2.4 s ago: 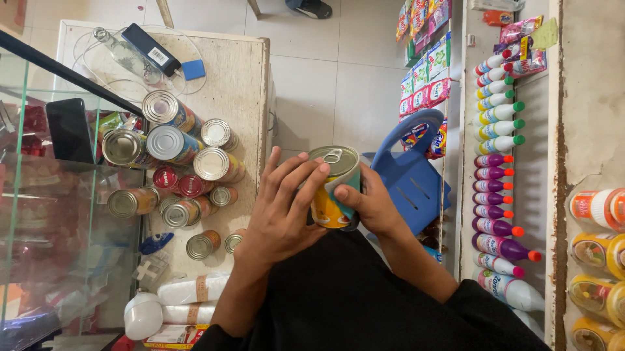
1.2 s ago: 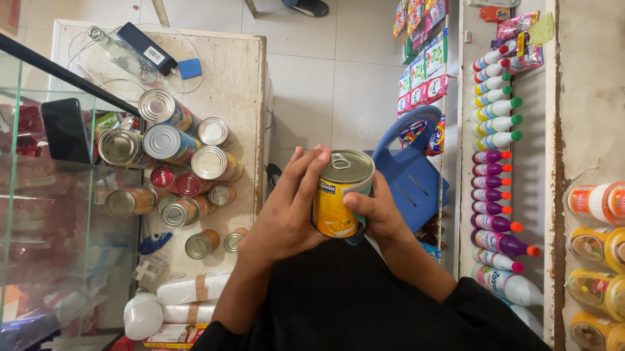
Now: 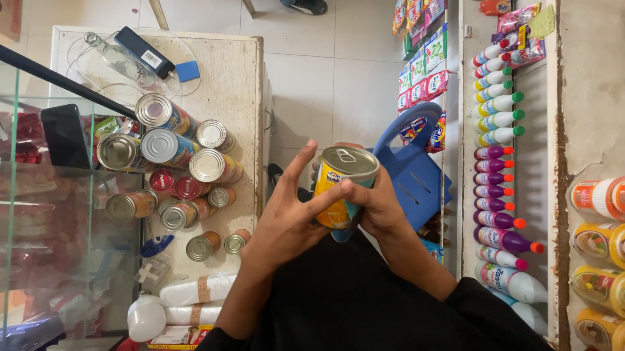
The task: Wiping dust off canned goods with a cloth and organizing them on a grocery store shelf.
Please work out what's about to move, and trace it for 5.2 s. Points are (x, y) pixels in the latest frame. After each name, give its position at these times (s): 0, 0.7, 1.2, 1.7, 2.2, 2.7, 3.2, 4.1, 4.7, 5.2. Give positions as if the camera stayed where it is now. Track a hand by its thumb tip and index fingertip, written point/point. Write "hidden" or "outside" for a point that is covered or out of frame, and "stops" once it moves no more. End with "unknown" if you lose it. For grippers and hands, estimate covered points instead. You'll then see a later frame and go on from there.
yellow Argentina corned beef can: (344, 187) (337, 187) (337, 189) (339, 191) (344, 199) (357, 204) (377, 219) (445, 260) (427, 229) (424, 232)
blue and grey cloth: (353, 210) (349, 205) (349, 207) (355, 210) (360, 216) (367, 223) (401, 227) (464, 274) (434, 249) (434, 257)
left hand: (343, 209)/(350, 183) (343, 211)/(343, 177) (339, 215)/(336, 180) (342, 212)/(345, 186) (354, 222)/(333, 163) (353, 215)/(358, 176) (374, 245)/(368, 176) (439, 293)/(454, 223) (424, 260)/(447, 196) (406, 250)/(449, 181)
right hand: (338, 183)/(334, 153) (357, 198)/(328, 150) (343, 184)/(333, 156) (341, 190)/(325, 155) (342, 205)/(331, 166) (348, 216)/(345, 172) (383, 243)/(399, 206) (460, 261)/(433, 232) (416, 232)/(414, 204) (438, 244)/(415, 203)

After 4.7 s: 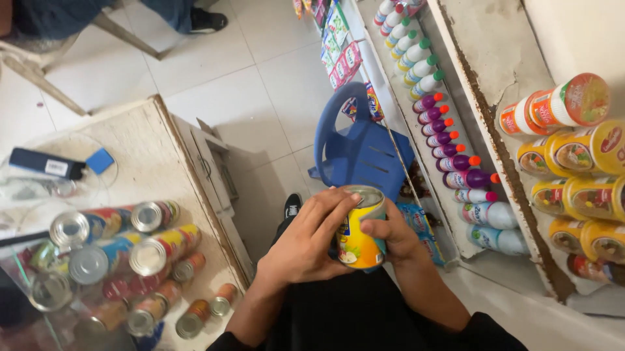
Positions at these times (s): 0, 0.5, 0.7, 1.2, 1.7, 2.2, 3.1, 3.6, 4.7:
yellow Argentina corned beef can: (361, 226) (362, 228) (352, 225) (352, 209) (342, 201) (348, 206) (344, 196) (345, 204) (354, 218)
blue and grey cloth: (380, 239) (387, 243) (374, 246) (371, 230) (355, 205) (365, 220) (354, 212) (357, 224) (377, 237)
left hand: (367, 260)/(356, 196) (349, 257)/(353, 179) (339, 252)/(350, 180) (336, 243)/(341, 162) (336, 233)/(345, 168) (340, 236)/(345, 163) (344, 230)/(348, 166) (351, 233)/(355, 176) (355, 252)/(357, 175)
right hand: (357, 230)/(348, 202) (385, 229)/(352, 197) (370, 228)/(356, 194) (367, 209)/(349, 183) (331, 207)/(336, 174) (353, 204)/(341, 177) (331, 193)/(341, 164) (345, 204)/(342, 176) (381, 211)/(348, 189)

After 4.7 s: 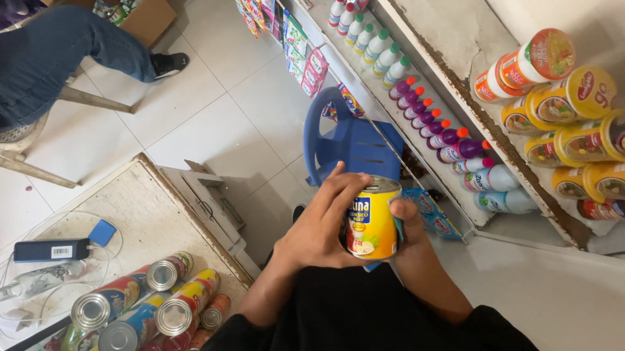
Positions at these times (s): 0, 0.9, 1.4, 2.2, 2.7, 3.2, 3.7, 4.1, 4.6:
yellow Argentina corned beef can: (372, 217) (363, 211) (378, 217) (360, 209) (361, 210) (359, 215) (347, 211) (344, 207) (365, 206)
blue and grey cloth: (398, 229) (380, 227) (405, 224) (377, 224) (382, 224) (382, 226) (375, 210) (371, 198) (386, 194)
left hand: (383, 251)/(367, 177) (371, 238)/(375, 180) (373, 251)/(361, 181) (371, 239)/(360, 179) (364, 240)/(345, 177) (362, 249)/(341, 178) (360, 246)/(316, 177) (374, 230)/(299, 184) (398, 218)/(321, 195)
right hand: (395, 203)/(358, 189) (366, 207)/(354, 187) (402, 202)/(356, 192) (360, 212)/(353, 186) (367, 210)/(352, 182) (376, 202)/(348, 186) (362, 201)/(328, 182) (355, 184)/(324, 189) (367, 191)/(340, 188)

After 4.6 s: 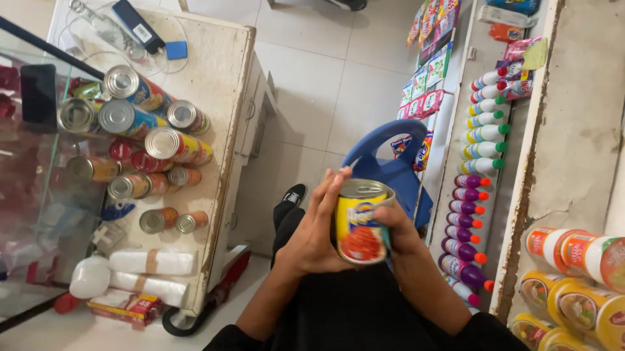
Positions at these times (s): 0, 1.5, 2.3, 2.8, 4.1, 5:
yellow Argentina corned beef can: (362, 221) (359, 212) (308, 177) (305, 182) (390, 204) (414, 247)
blue and grey cloth: (386, 232) (377, 218) (320, 189) (315, 198) (398, 220) (410, 260)
left hand: (377, 255)/(343, 177) (351, 246)/(359, 172) (302, 212)/(311, 139) (294, 210)/(310, 145) (356, 222)/(408, 168) (382, 257)/(458, 237)
right hand: (375, 215)/(358, 193) (383, 184)/(362, 188) (324, 161)/(321, 153) (311, 168)/(327, 154) (444, 200)/(411, 175) (463, 255)/(443, 223)

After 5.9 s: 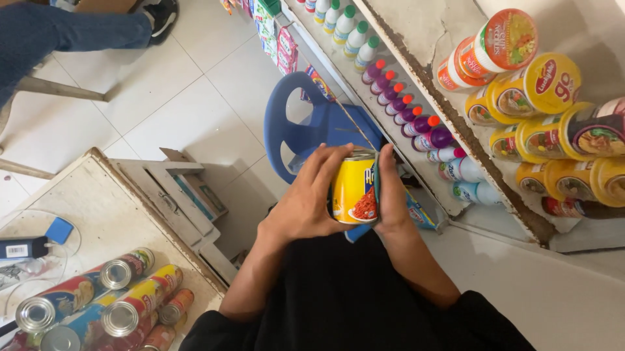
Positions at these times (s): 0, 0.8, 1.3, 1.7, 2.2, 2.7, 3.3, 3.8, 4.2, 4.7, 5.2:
yellow Argentina corned beef can: (354, 186) (343, 176) (332, 179) (300, 191) (273, 176) (264, 176) (280, 177) (309, 174) (342, 173) (345, 171) (305, 191)
blue and grey cloth: (375, 190) (350, 191) (345, 196) (316, 190) (290, 176) (290, 170) (310, 180) (336, 202) (363, 208) (364, 212) (332, 221)
left hand: (360, 220)/(350, 147) (339, 192)/(332, 139) (337, 195)/(318, 150) (309, 215)/(295, 163) (278, 202)/(258, 144) (266, 198)/(250, 145) (281, 202)/(262, 143) (313, 208)/(283, 132) (343, 203)/(325, 131) (350, 200)/(320, 138) (311, 217)/(276, 158)
right hand: (392, 151)/(356, 146) (344, 161)/(341, 138) (320, 185)/(331, 152) (318, 167)/(310, 138) (296, 161)/(307, 146) (301, 161)/(297, 142) (325, 151)/(293, 146) (350, 149)/(320, 149) (370, 147)/(348, 144) (373, 152)/(347, 152) (325, 162)/(305, 161)

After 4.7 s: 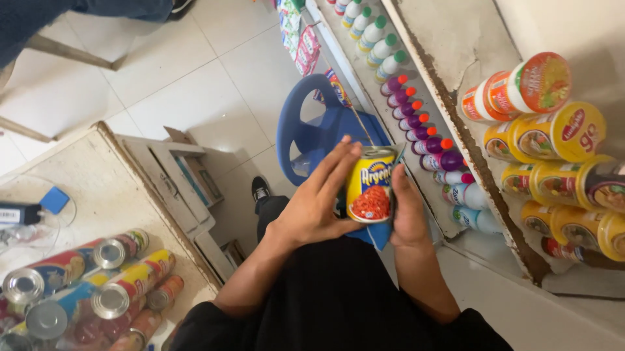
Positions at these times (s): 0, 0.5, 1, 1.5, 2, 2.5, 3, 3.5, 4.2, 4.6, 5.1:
yellow Argentina corned beef can: (371, 184) (326, 198) (255, 211) (233, 206) (236, 195) (278, 193) (328, 218) (368, 188) (360, 169) (367, 173) (350, 171)
blue and grey cloth: (381, 228) (346, 231) (281, 228) (274, 239) (280, 227) (305, 189) (348, 204) (398, 184) (383, 183) (367, 216) (357, 210)
left hand: (373, 215)/(357, 149) (328, 226)/(307, 162) (264, 234)/(232, 181) (239, 231)/(182, 184) (256, 218)/(182, 178) (300, 213)/(231, 181) (356, 233)/(285, 209) (392, 227)/(336, 179) (366, 215)/(337, 138) (366, 193)/(355, 134) (362, 179)/(355, 141)
right hand: (401, 169)/(372, 164) (350, 171)/(326, 165) (266, 176)/(252, 169) (256, 189)/(247, 181) (254, 190)/(253, 162) (296, 174)/(282, 157) (326, 176)/(303, 190) (387, 143)/(360, 158) (390, 156)/(366, 157) (409, 162)/(374, 163) (390, 173)/(361, 170)

